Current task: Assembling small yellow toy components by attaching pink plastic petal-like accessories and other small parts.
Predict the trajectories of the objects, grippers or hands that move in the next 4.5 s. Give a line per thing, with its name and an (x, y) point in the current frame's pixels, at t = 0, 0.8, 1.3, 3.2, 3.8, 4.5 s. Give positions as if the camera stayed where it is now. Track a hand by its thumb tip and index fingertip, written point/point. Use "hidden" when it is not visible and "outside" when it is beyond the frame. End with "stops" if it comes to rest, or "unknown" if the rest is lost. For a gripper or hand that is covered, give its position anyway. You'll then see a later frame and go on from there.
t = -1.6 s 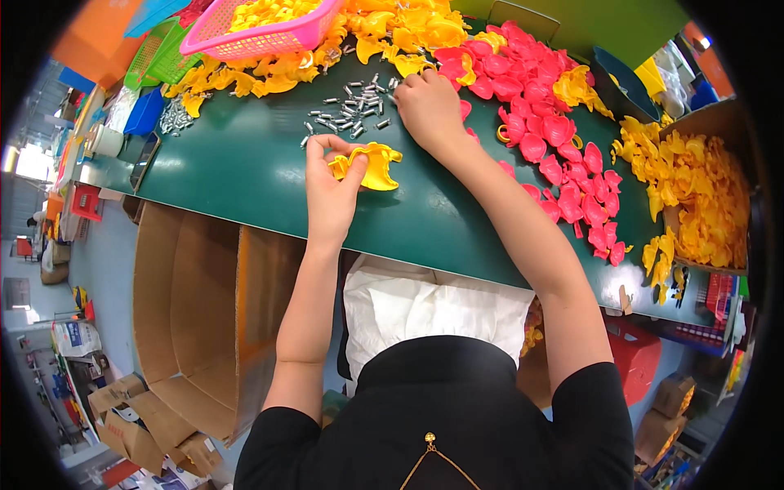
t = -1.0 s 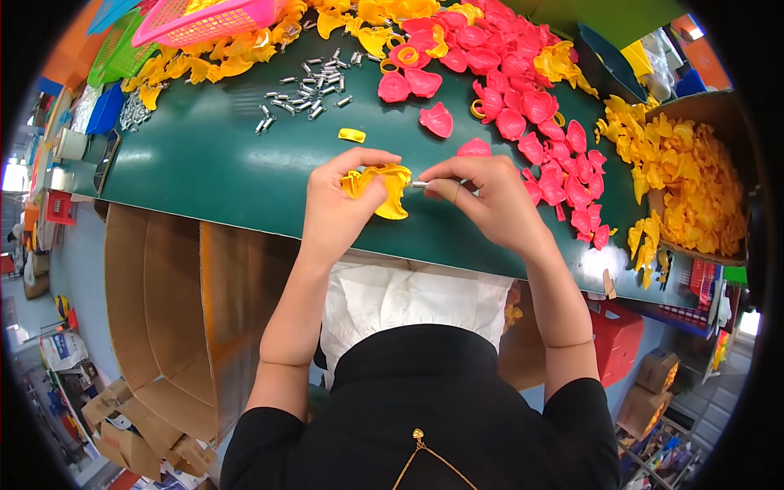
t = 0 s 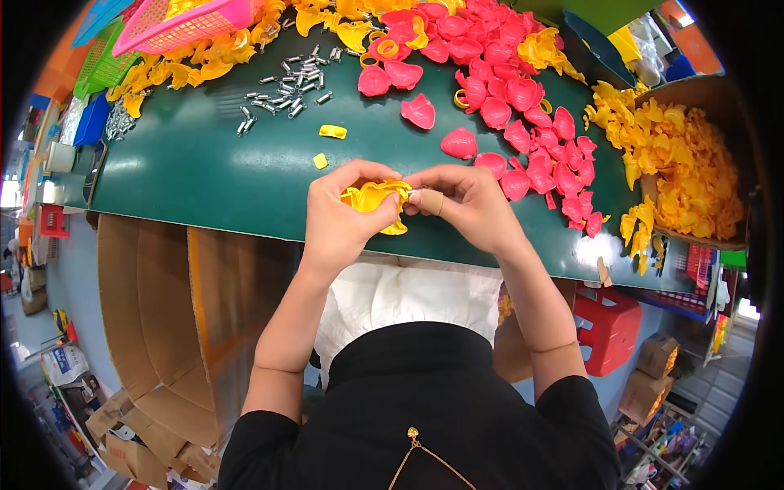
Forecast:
yellow toy shell half: (377, 202) (386, 195) (383, 192) (432, 206) (430, 201) (417, 191)
small metal spring: (410, 194) hidden hidden (437, 179) (441, 173) (427, 170)
pink petal-shaped shell: hidden (400, 174) (392, 183) (418, 194) (424, 191) (404, 181)
left hand: (396, 196)/(392, 175) (390, 220)/(398, 200) (390, 219)/(399, 197) (415, 232)/(435, 212) (423, 229)/(440, 207) (408, 214)/(424, 201)
right hand: (412, 191)/(404, 184) (404, 175)/(409, 166) (406, 191)/(411, 181) (550, 147)/(551, 137) (447, 205)/(452, 193) (438, 201)/(442, 197)

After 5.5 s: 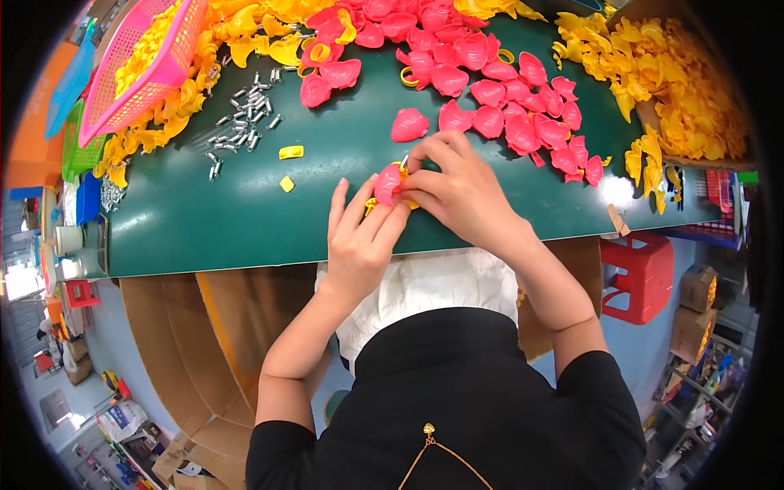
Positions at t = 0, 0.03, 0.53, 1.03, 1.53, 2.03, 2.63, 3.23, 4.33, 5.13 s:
yellow toy shell half: (399, 196) (402, 196) (408, 192) (405, 191) (403, 190) (404, 188) (407, 186) (413, 204) stops
pink petal-shaped shell: (387, 184) (388, 184) (387, 183) (389, 182) (390, 180) (390, 180) (387, 178) (392, 189) (392, 199) (401, 197)
small ridged pink strip: (399, 190) (403, 190) (445, 192) (415, 173) (409, 182) (412, 173) (410, 174) (414, 194) (441, 173) (422, 190)
left hand: (398, 220)/(400, 203) (398, 220)/(400, 204) (401, 218)/(402, 203) (401, 219)/(405, 203) (402, 216)/(405, 199) (405, 217)/(407, 200) (398, 218)/(403, 199) (402, 234)/(407, 218) (405, 235)/(409, 221) (410, 236)/(415, 222)
right hand: (414, 190)/(410, 180) (423, 191)/(419, 181) (461, 190)/(462, 177) (424, 183)/(425, 174) (421, 189)/(424, 181) (426, 186)/(428, 177) (431, 181)/(426, 170) (444, 208)/(426, 190) (457, 181)/(455, 169) (440, 201)/(430, 187)

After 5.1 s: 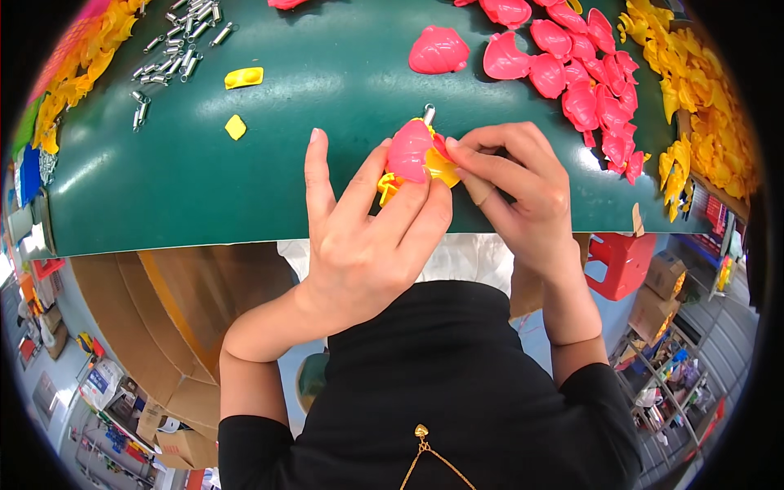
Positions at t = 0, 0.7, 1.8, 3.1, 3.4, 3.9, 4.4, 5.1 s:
yellow toy shell half: (432, 167) (439, 171) (435, 165) (411, 145) (409, 145) (407, 144) (412, 150) (450, 162)
small metal spring: (429, 115) (431, 117) (428, 111) (411, 107) (409, 109) (408, 104) (412, 106) (450, 120)
pink petal-shaped shell: (409, 151) (412, 154) (408, 149) (381, 132) (380, 132) (377, 130) (382, 136) (425, 150)
left hand: (417, 208)/(427, 191) (419, 209)/(426, 193) (415, 203)/(426, 186) (396, 180)/(412, 168) (386, 172)/(402, 169) (388, 174)/(405, 164) (393, 181)/(412, 169) (433, 192)/(448, 178)
right hand: (464, 164)/(456, 145) (471, 164)/(456, 145) (462, 164)/(451, 142) (646, 76)/(643, 62) unknown

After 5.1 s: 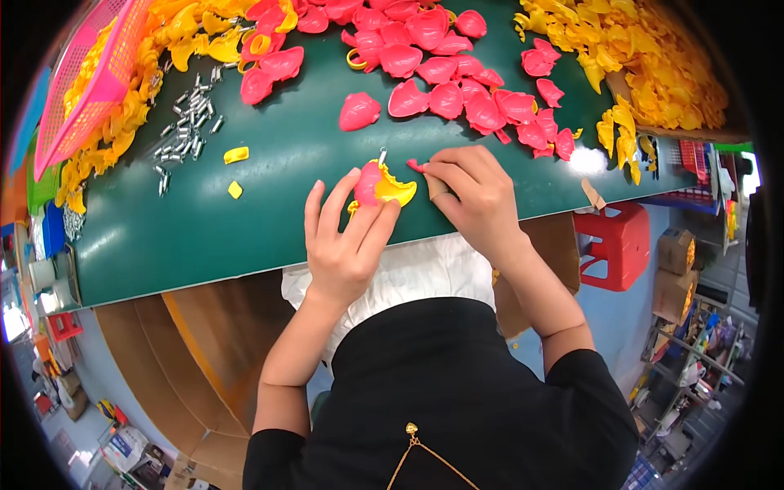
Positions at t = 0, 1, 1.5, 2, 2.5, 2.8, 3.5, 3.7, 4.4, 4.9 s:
yellow toy shell half: (390, 189) (394, 187) (391, 186) (376, 197) (432, 221) (403, 217) (396, 208) (394, 213) (418, 244) (470, 236)
small metal spring: (382, 157) (383, 152) (380, 153) (376, 163) (386, 205) (355, 208) (378, 232) (391, 242) (367, 219) (490, 213)
pink petal-shaped shell: (369, 184) (372, 181) (370, 180) (360, 195) (411, 247) (387, 243) (412, 238) (409, 248) (412, 222) hidden
small ridged pink strip: (415, 165) (409, 162) (393, 172) (389, 183) (388, 188) (388, 192) (387, 202) (398, 210) (438, 217) (463, 223)
yellow toy shell half: (606, 132) (606, 132) (606, 132) (606, 132) (607, 131) (569, 131) (434, 190) (423, 209) (420, 200) (471, 225)
left hand: (384, 215)/(390, 201) (385, 215)/(393, 198) (382, 211)/(392, 195) (386, 233)/(396, 216) (375, 215)/(436, 190) (355, 229)/(399, 178) (406, 251)/(371, 166) (418, 261)/(381, 169) (397, 236)/(394, 179) (465, 240)/(462, 205)
right hand: (432, 177)/(431, 166) (422, 173)/(420, 161) (414, 179)/(406, 167) (406, 196)/(399, 173) (601, 138)/(613, 123) (582, 149)/(577, 122) (436, 224)/(443, 157) (425, 250)/(427, 182) (417, 256)/(435, 183) (463, 258)/(472, 195)

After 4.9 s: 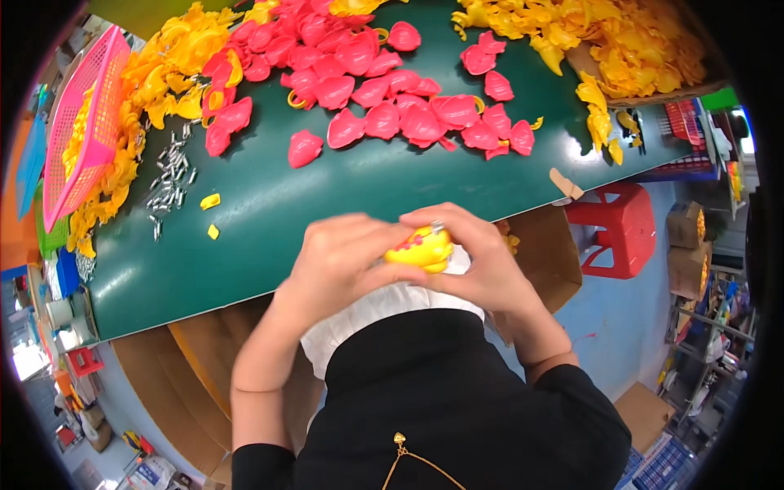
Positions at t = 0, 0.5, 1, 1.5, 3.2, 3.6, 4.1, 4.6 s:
yellow toy shell half: (419, 254) (532, 165) (440, 146) (413, 198) hidden hidden hidden hidden
small metal spring: (437, 228) (565, 161) (476, 127) (448, 180) hidden hidden hidden hidden
small ridged pink strip: (410, 241) (415, 222) (419, 203) (423, 185) hidden hidden hidden hidden
yellow toy shell half: (425, 241) (531, 150) (439, 128) (411, 180) hidden hidden hidden hidden
yellow plastic ring: (477, 105) (453, 105) (336, 156) (389, 198) hidden hidden hidden hidden
small yellow plastic clip: hidden hidden (383, 98) (383, 98) (538, 113) hidden hidden hidden
small curved yellow piece: (537, 124) (537, 124) (537, 124) (537, 124) (559, 128) hidden hidden hidden
left hand: (413, 258)/(406, 225) (441, 118)/(446, 101) (335, 170)/(335, 137) (388, 217)/(379, 189) (531, 119)/(524, 110) (599, 159)/(605, 144) (513, 139)/(524, 110) (459, 235)/(461, 186)
right hand: (419, 275)/(415, 213) (509, 178)/(541, 136) (431, 170)/(443, 107) (410, 219)/(413, 164) (548, 135)/(549, 123) (627, 152)/(623, 133) (660, 119)/(653, 109) (483, 162)/(487, 144)

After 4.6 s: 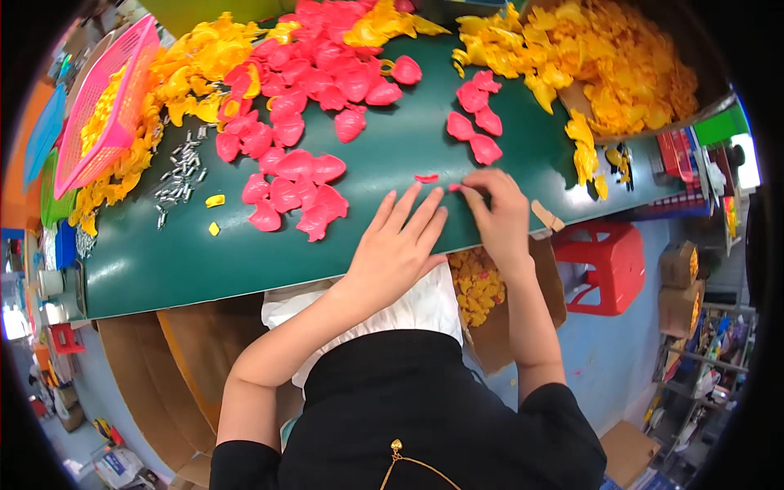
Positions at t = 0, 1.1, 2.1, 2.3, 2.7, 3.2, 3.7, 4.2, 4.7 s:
small curved pink strip: (456, 187) (618, 129) hidden hidden hidden hidden hidden hidden hidden
small ridged pink strip: hidden hidden (361, 171) (361, 171) (361, 171) (361, 171) (333, 170) (324, 176) (325, 177)
yellow toy shell half: hidden hidden hidden hidden hidden hidden hidden (144, 165) (136, 184)
left hand: (437, 260)/(441, 213) (256, 186)/(252, 154) (317, 135)/(316, 104) (333, 167)/(334, 142) (295, 113)/(299, 100) (160, 169)/(161, 159) (147, 165)/(136, 164) (154, 166)/(137, 151) (148, 195)/(136, 176)
right hand: (465, 191)/(469, 175) (617, 132)/(618, 132) (474, 131)/(465, 121) (377, 119)/(364, 102) (338, 145)/(338, 123) (341, 105)/(331, 97) (349, 158)/(347, 145) (312, 167)/(307, 154) (310, 162)/(306, 154)

